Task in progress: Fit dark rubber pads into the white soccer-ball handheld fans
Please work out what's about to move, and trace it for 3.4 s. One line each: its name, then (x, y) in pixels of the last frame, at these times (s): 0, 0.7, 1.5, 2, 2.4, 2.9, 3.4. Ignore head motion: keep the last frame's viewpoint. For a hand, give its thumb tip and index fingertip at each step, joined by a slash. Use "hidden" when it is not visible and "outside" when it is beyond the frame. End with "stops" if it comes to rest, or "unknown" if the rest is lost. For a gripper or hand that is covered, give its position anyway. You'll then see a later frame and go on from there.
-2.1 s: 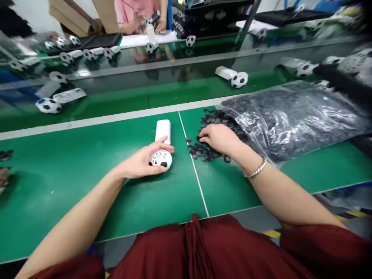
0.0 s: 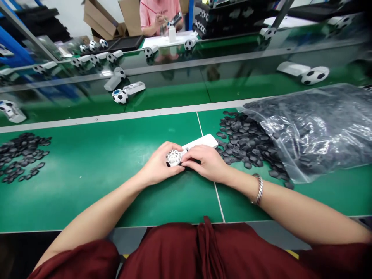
white soccer-ball handheld fan: (189, 149) (188, 143) (196, 4) (199, 67) (213, 76) stops
left hand: (183, 167)/(183, 152) (182, 166)/(183, 153) (177, 99)/(172, 91) (192, 103)/(179, 83) (191, 114)/(184, 106) (190, 132)/(186, 122) (190, 131)/(186, 122)
right hand: (183, 163)/(183, 164) (182, 161)/(185, 163) (218, 137)/(218, 131) (216, 140)/(216, 133) (213, 139)/(213, 132) (209, 139)/(208, 133) (209, 139)/(209, 133)

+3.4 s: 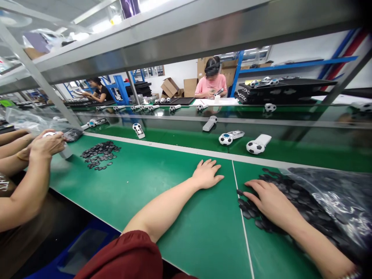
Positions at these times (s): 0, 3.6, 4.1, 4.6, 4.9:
white soccer-ball handheld fan: (138, 130) hidden (198, 132) (207, 183) (212, 188)
dark rubber pad: hidden hidden hidden (243, 187) (233, 190)
right hand: (244, 192)/(245, 185) (256, 191)/(253, 193) (259, 187)/(252, 187) (247, 185)/(242, 184) (237, 193)/(236, 192)

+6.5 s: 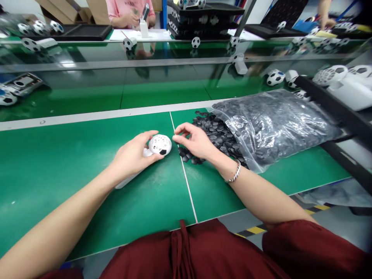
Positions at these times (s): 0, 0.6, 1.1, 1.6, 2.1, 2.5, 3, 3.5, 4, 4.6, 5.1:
white soccer-ball handheld fan: (152, 151) (146, 144) (138, 140) (146, 143) (148, 145) (149, 145) (150, 146) (152, 141) stops
dark rubber pad: (163, 152) (152, 153) (152, 153) (152, 154) (152, 154) (152, 155) (150, 156) hidden hidden hidden hidden
dark rubber pad: hidden (177, 141) (169, 147) (171, 144) (166, 155) (166, 156) (165, 156) (154, 160) (152, 160) hidden hidden
dark rubber pad: hidden hidden hidden hidden hidden hidden hidden hidden (175, 147) (165, 157) (164, 157)
left hand: (161, 154)/(157, 133) (145, 148)/(163, 135) (167, 151)/(166, 152) (168, 156)/(161, 131) (167, 164)/(162, 138) (168, 160)/(162, 139) (166, 159)/(162, 139) (163, 163)/(166, 143) (160, 164)/(169, 144) (167, 163)/(168, 148) (165, 161)/(168, 148)
right hand: (174, 138)/(175, 136) (179, 140)/(175, 142) (172, 149)/(173, 147) (172, 145)/(170, 147) (168, 155)/(165, 156) (166, 156)/(169, 152) (169, 149)/(172, 143) (182, 151)/(182, 151) (176, 148)/(172, 148) (167, 156)/(163, 154) (165, 158)/(167, 153)

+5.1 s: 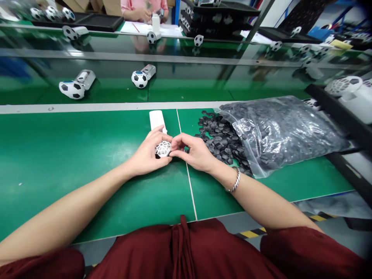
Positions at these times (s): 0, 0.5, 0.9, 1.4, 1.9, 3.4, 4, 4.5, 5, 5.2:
white soccer-ball handheld fan: (160, 136) (161, 135) (165, 137) (169, 136) (173, 140) (175, 140) (157, 121) (120, 89) (131, 89) (131, 89)
white soccer-ball handheld fan: hidden outside outside outside outside outside outside outside (74, 55) (79, 62)
dark rubber pad: (169, 153) (166, 154) (164, 157) (155, 153) (155, 155) hidden hidden hidden hidden hidden
dark rubber pad: hidden (189, 150) (186, 150) (181, 148) (176, 147) (171, 153) hidden hidden hidden hidden
left hand: (169, 157)/(174, 144) (170, 161)/(170, 141) (168, 162)/(169, 140) (159, 156)/(171, 139) (160, 158)/(172, 142) (169, 155)/(172, 144) (148, 134)/(149, 123) (115, 83)/(110, 80) (87, 81)/(80, 73) (86, 83)/(81, 79)
right hand: (170, 154)/(173, 149) (188, 157)/(188, 149) (186, 153)/(185, 150) (188, 151)/(184, 153) (178, 148)/(176, 147) (171, 150)/(175, 151) (185, 140)/(189, 135) (197, 139)/(194, 139) (200, 138)/(194, 139) (198, 136)/(195, 139)

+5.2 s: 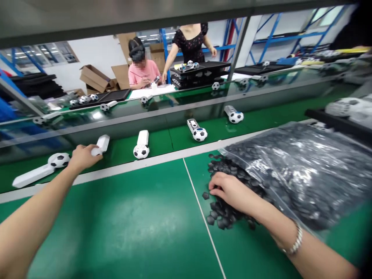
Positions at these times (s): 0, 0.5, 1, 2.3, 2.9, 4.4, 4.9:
white soccer-ball handheld fan: (99, 147) (136, 223) (167, 254) (180, 259) (178, 246) (168, 244) (171, 247)
dark rubber pad: hidden hidden (201, 189) (186, 227) (176, 228) (171, 231) (171, 229)
left hand: (103, 153)/(100, 149) (133, 251)/(143, 214) (182, 238)/(169, 204) (190, 233)/(181, 196) (168, 222)/(184, 197) (195, 241)/(182, 195) (191, 234)/(185, 199)
right hand: (213, 188)/(210, 192) (210, 187)/(201, 187) (203, 191)/(199, 190) (190, 214)/(188, 199) (203, 195)/(204, 196) (187, 236)/(187, 238) (186, 231)/(180, 211)

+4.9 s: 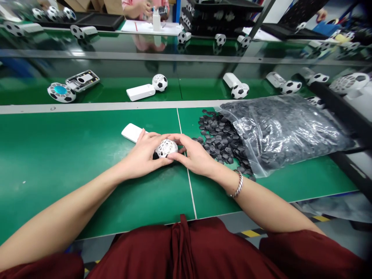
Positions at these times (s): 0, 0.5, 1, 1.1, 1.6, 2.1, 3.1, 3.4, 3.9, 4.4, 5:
white soccer-ball handheld fan: (155, 144) (154, 143) (162, 137) (162, 137) (162, 137) (164, 136) (163, 137) (165, 138) (170, 145) stops
dark rubber pad: (169, 157) (165, 160) (152, 155) (151, 155) (155, 155) hidden hidden hidden hidden hidden hidden
dark rubber pad: hidden hidden (179, 145) (175, 152) (169, 154) (168, 156) (160, 155) (156, 156) (154, 160) hidden hidden
dark rubber pad: hidden hidden hidden hidden hidden hidden hidden (182, 143) (168, 156) stops
left hand: (172, 159)/(172, 137) (172, 165)/(172, 142) (162, 161)/(171, 139) (160, 160)/(171, 139) (171, 159)/(175, 140) (170, 159)/(174, 142) (163, 157)/(167, 142) (159, 159)/(167, 141) (160, 164)/(169, 147) (165, 162)/(170, 149) (166, 160)/(169, 152)
right hand: (168, 155)/(166, 142) (194, 142)/(194, 139) (182, 147)/(178, 146) (178, 151)/(174, 151) (171, 153)/(173, 155) (165, 156)/(176, 151) unknown

